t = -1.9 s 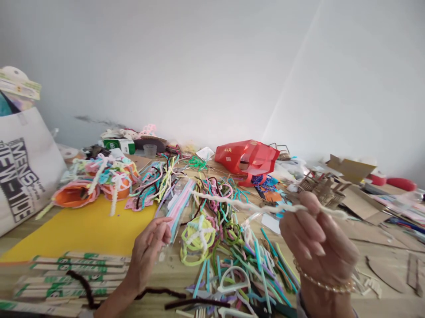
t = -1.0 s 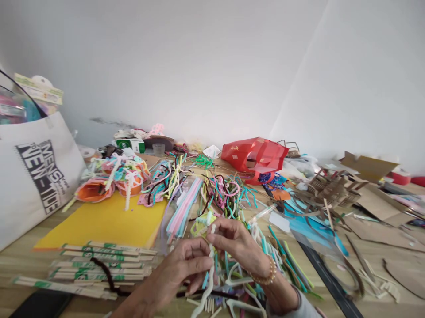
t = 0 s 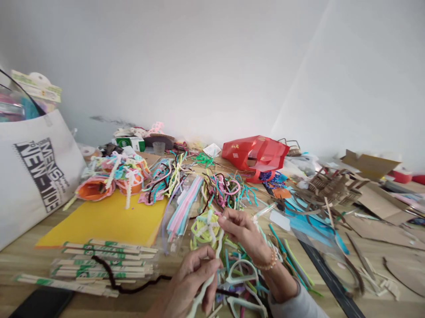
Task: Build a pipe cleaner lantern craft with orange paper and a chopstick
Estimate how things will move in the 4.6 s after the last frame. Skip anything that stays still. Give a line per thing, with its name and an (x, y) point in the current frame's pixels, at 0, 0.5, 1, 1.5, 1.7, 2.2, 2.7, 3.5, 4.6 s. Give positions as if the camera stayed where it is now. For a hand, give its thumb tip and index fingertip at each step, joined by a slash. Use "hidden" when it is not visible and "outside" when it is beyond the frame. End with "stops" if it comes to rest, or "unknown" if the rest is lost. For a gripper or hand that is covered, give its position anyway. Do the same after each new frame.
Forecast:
white pipe cleaner: (206, 283) (204, 264) (206, 255) (196, 269) (188, 279) (187, 286) (178, 284) (206, 243) (211, 238)
left hand: (220, 258)/(219, 268) (215, 249)/(217, 260) (212, 247)/(213, 259) (212, 244)/(214, 254) (213, 244)/(216, 255) (212, 244)/(208, 262) (204, 239)/(207, 253) (204, 251)/(206, 264) (208, 245)/(211, 250)
right hand: (217, 219)/(227, 233) (215, 221)/(223, 241) (217, 222)/(223, 242) (223, 233)/(221, 241) (220, 237)/(224, 246) (212, 234)/(214, 244) (209, 236)/(204, 236) (207, 239)/(208, 244) (213, 238)/(213, 241)

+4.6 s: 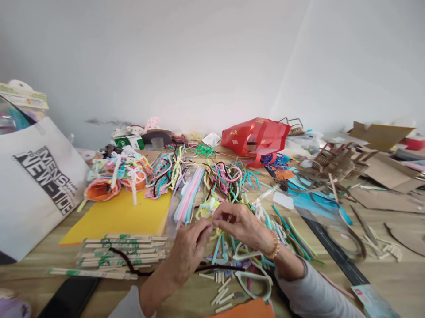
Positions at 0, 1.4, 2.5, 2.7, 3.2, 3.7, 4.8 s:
white pipe cleaner: (212, 223) (213, 221) (201, 253) (197, 255) (204, 248) (201, 246) (203, 236)
left hand: (210, 229)/(214, 233) (217, 221)/(215, 232) (215, 227)/(210, 238) (215, 229)/(211, 238) (213, 219)/(207, 225) (210, 213)/(207, 218) (207, 213)/(211, 202)
right hand: (214, 223)/(215, 226) (220, 219)/(220, 226) (213, 213)/(217, 216) (210, 215)/(215, 218) (209, 215)/(213, 216) (214, 213)/(213, 214) (215, 205)/(212, 204)

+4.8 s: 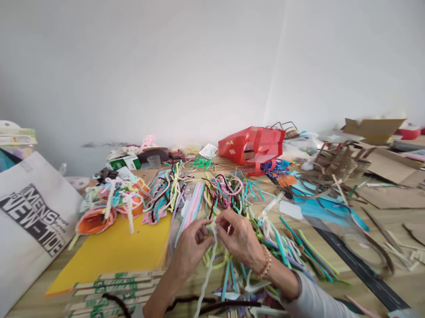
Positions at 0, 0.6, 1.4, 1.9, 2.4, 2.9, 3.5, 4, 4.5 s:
white pipe cleaner: (209, 269) (203, 275) (209, 275) (211, 275) (214, 275) (213, 274) (203, 274) (204, 274) (208, 275)
left hand: (211, 239)/(214, 224) (213, 239)/(216, 227) (213, 233)/(217, 229) (212, 231)/(214, 228) (214, 232)/(216, 230) (217, 237)/(216, 229) (214, 230)/(214, 230) stops
right hand: (218, 229)/(215, 228) (224, 235)/(220, 235) (221, 234)/(220, 238) (220, 233)/(217, 232) stops

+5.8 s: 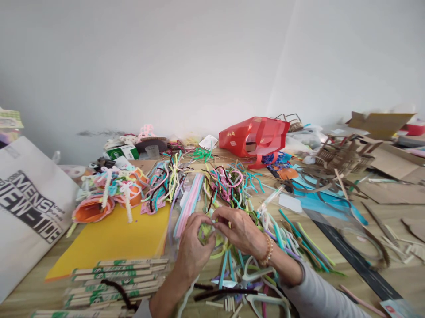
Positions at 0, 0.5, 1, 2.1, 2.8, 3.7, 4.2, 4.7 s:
white pipe cleaner: (199, 272) (214, 224) (218, 228) (215, 231) (217, 233) stops
left hand: (210, 234)/(212, 228) (210, 232)/(214, 227) (213, 233)/(215, 228) (223, 231)/(215, 233) (217, 228)/(214, 233) (220, 229)/(216, 230) (218, 232)/(217, 233) (213, 234)/(220, 232)
right hand: (216, 224)/(213, 225) (220, 224)/(214, 223) (221, 223)/(213, 223) (220, 226)/(220, 227) (218, 224)/(220, 227) (222, 226)/(222, 229) (219, 224)/(222, 226) (219, 223)/(222, 226)

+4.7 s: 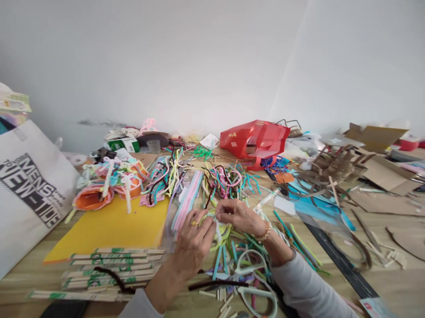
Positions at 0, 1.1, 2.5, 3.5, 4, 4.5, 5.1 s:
right hand: (217, 218)/(220, 221) (217, 220)/(218, 224) (217, 222)/(218, 226) (217, 228)/(216, 230) (219, 221)/(219, 224) (218, 221)/(220, 226) (218, 222)/(217, 224)

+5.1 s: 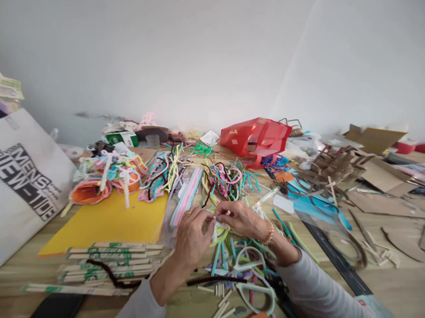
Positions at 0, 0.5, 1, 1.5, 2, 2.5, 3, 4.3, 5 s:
left hand: (213, 220)/(214, 223) (214, 220)/(214, 229) (212, 224)/(216, 228) (210, 222)/(213, 228) (213, 217)/(211, 224) (211, 220)/(213, 222) (211, 219)/(211, 218) (217, 223)/(212, 219) (214, 220)/(210, 205)

